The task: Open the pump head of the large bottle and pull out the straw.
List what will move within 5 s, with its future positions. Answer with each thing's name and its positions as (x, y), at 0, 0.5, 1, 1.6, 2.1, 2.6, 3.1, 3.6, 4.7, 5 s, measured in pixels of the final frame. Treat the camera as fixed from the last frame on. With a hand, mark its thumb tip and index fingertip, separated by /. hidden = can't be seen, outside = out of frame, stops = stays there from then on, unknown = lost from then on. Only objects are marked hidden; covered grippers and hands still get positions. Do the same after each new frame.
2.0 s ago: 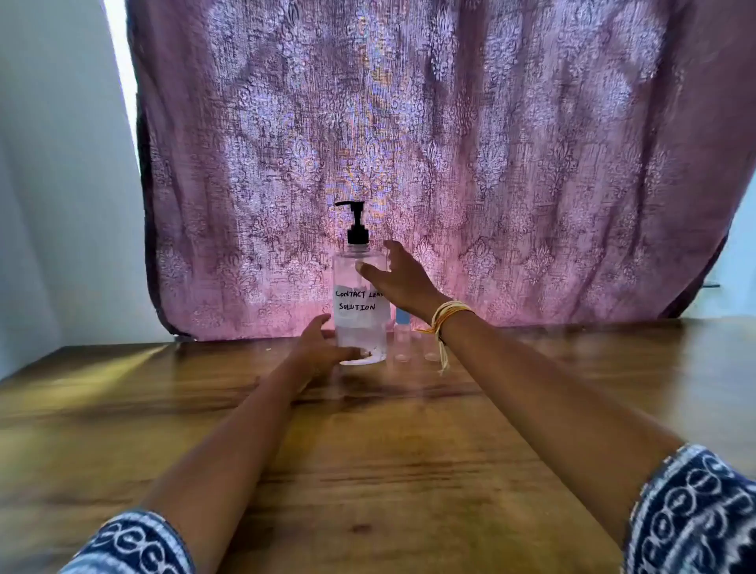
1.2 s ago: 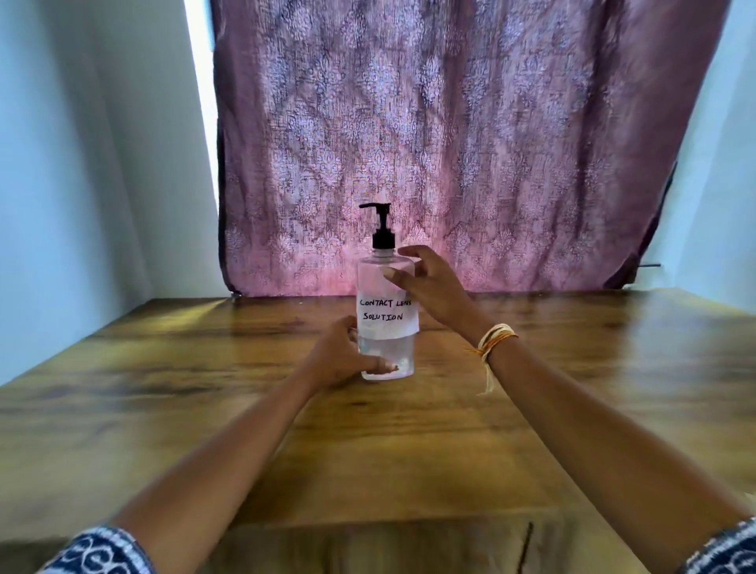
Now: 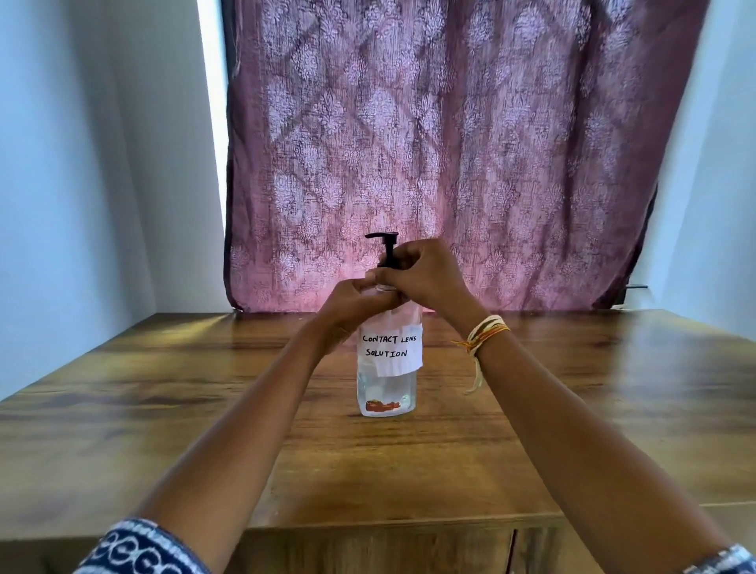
black pump head with straw: (390, 258) (389, 261) (390, 260) (388, 260) (389, 260) (390, 258) (387, 258) (393, 240) (484, 187) (455, 307)
left hand: (408, 300)/(404, 297) (406, 303)/(402, 297) (405, 302)/(400, 295) (407, 302)/(403, 296) (406, 301)/(401, 295) (408, 301)/(402, 296) (408, 300)/(402, 295) (410, 300)/(402, 296) (406, 301)/(398, 298) (397, 328)/(392, 307)
right hand: (368, 275)/(382, 267) (371, 279)/(386, 261) (370, 278)/(388, 248) (371, 276)/(389, 254) (370, 275)/(389, 248) (375, 273)/(392, 245) (383, 269)/(392, 243) (396, 244)/(394, 228) (478, 181)/(477, 191) (445, 297)/(450, 308)

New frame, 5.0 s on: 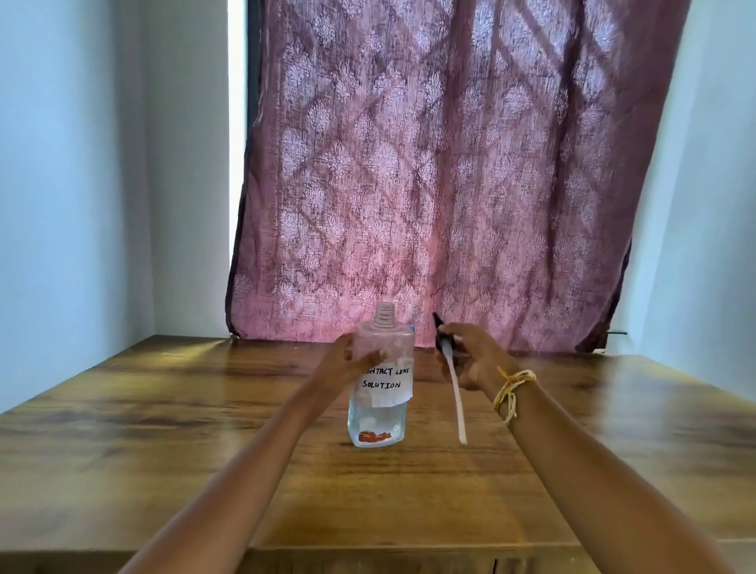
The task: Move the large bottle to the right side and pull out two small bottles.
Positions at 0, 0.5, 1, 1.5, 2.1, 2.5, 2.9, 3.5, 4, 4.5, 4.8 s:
large clear labeled solution bottle: (382, 380) (382, 378) (383, 377) (387, 378) (513, 369) (555, 375) stops
black pump head with straw: (445, 344) (432, 401) (435, 408) (445, 405) (556, 398) (598, 407) stops
left hand: (393, 361)/(387, 341) (386, 453)/(363, 385) (381, 447)/(365, 402) (389, 445)/(368, 398) (521, 431)/(498, 411) (562, 428)/(535, 401) (560, 435)/(533, 401) (524, 447)/(506, 405) (425, 408)/(422, 383) (385, 370)/(378, 355) (392, 355)/(373, 338)
right hand: (437, 335)/(440, 344) (419, 407)/(443, 407) (442, 413)/(459, 424) (475, 429)/(471, 431) (592, 423)/(594, 427) (632, 428)/(625, 428) (635, 428)/(641, 430) (570, 461)/(559, 438) (461, 415)/(457, 393) (425, 368)/(431, 367) (400, 358)/(415, 345)

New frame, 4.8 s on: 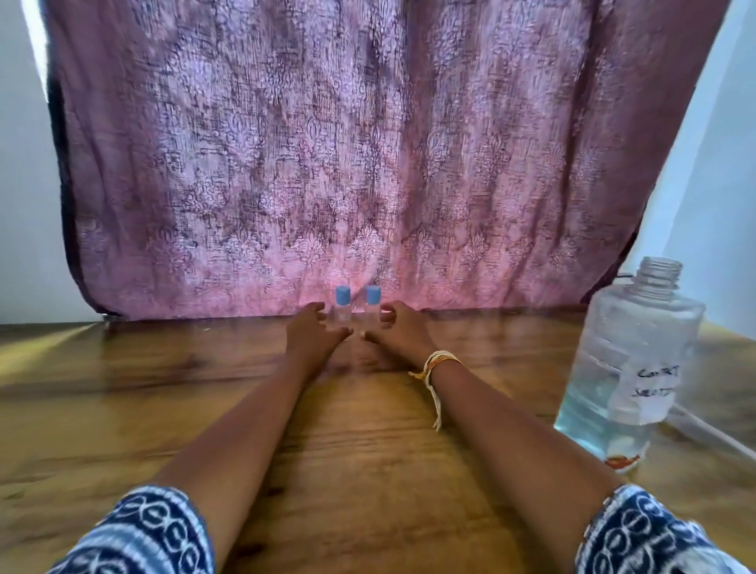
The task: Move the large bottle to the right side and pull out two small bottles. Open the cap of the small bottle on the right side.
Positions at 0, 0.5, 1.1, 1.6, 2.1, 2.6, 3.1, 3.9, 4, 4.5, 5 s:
small clear bottle: (343, 315) (341, 325) (349, 435) (343, 447) stops
small clear bottle: (372, 318) (383, 328) (440, 441) (437, 456) (437, 456) (442, 464) (438, 450) (447, 463) stops
small blue screw cap: (373, 295) (384, 304) (447, 398) (441, 410) (439, 412) (444, 415) (438, 407) (451, 415) stops
left hand: (350, 331)/(321, 307) (347, 350)/(336, 333) (356, 459)/(355, 430) (344, 470)/(355, 454) (347, 460)/(306, 398) (459, 455)/(412, 403) (458, 451)/(431, 403) (471, 456)/(453, 453) (468, 458)/(451, 453) (462, 454)/(459, 437) (470, 459)/(459, 440)
right hand: (362, 335)/(382, 313) (370, 351)/(384, 342) (417, 464)/(439, 453) (417, 482)/(442, 470) (410, 498)/(442, 468) (462, 443)/(452, 475) (472, 441)/(458, 431) (415, 431)/(428, 392) (419, 433)/(434, 397) (436, 432)/(438, 397) (433, 429)/(439, 371)

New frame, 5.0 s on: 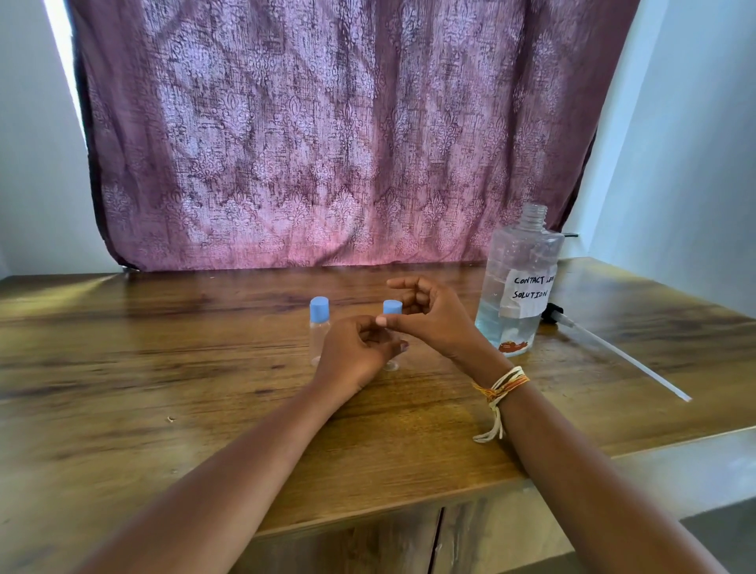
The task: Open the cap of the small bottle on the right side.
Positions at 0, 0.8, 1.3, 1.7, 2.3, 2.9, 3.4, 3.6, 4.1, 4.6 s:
small blue screw cap: (392, 309) (392, 309) (391, 308) (393, 307) (392, 307) (412, 289) (386, 303) (381, 307) stops
left hand: (406, 342)/(400, 330) (403, 341)/(398, 326) (404, 342)/(397, 329) (403, 342)/(397, 332) (405, 343)/(397, 331) (408, 348)/(395, 334) (403, 351)/(395, 331) (404, 356)/(392, 330) (396, 352)/(387, 328) (416, 367)/(406, 342)
right hand: (380, 322)/(388, 288) (376, 325)/(380, 286) (384, 325)/(382, 288) (381, 322)/(384, 288) (381, 322)/(383, 289) (408, 285)/(411, 287) (388, 309)/(388, 298) (382, 317)/(384, 300) (410, 335)/(406, 317) (471, 344)/(470, 327)

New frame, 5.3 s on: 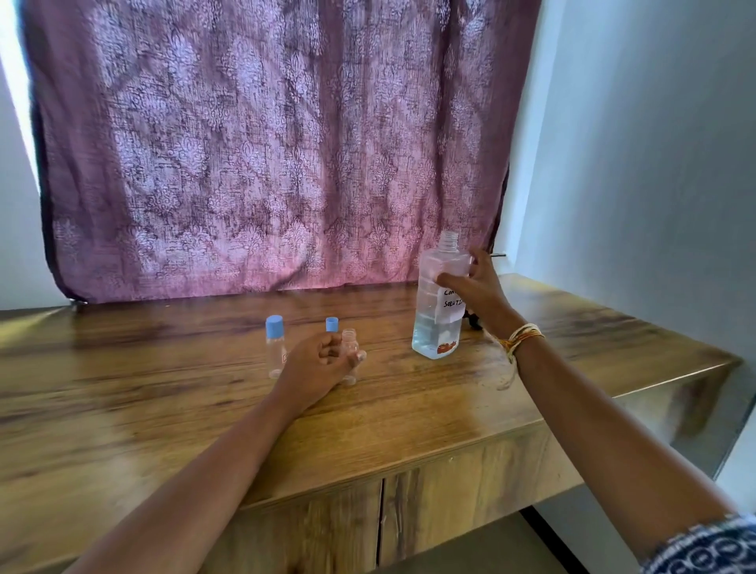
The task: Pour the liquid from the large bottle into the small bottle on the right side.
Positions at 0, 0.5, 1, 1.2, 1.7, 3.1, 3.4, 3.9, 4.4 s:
large clear labeled solution bottle: (442, 298) (445, 302) (427, 302) (417, 300) (398, 309) (406, 304) stops
left hand: (365, 355)/(348, 344) (365, 356)/(349, 343) (363, 353)/(353, 337) (363, 350)/(355, 335) (359, 343)/(357, 335) (353, 341)/(355, 337) stops
right hand: (432, 282)/(462, 254) (437, 268)/(437, 274) (406, 288)/(420, 261) (388, 298)/(409, 261) (367, 330)/(378, 287) (368, 325)/(376, 289) stops

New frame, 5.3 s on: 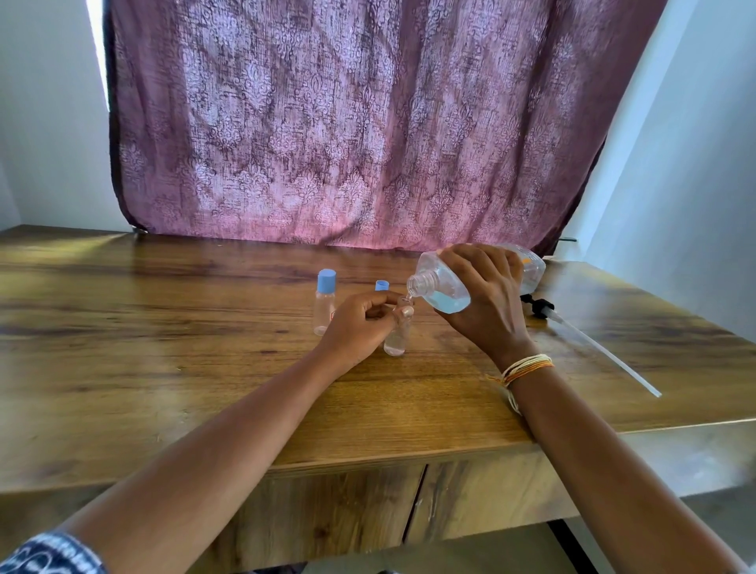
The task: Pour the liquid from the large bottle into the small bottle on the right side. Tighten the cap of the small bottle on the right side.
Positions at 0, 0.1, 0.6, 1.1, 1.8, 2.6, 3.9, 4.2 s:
right hand: (427, 290)/(443, 256) (427, 290)/(443, 256) (427, 291)/(442, 256) (426, 291)/(442, 256) (423, 295)/(440, 253) (470, 246)/(486, 226) (488, 336)/(501, 328) (422, 310)/(410, 295)

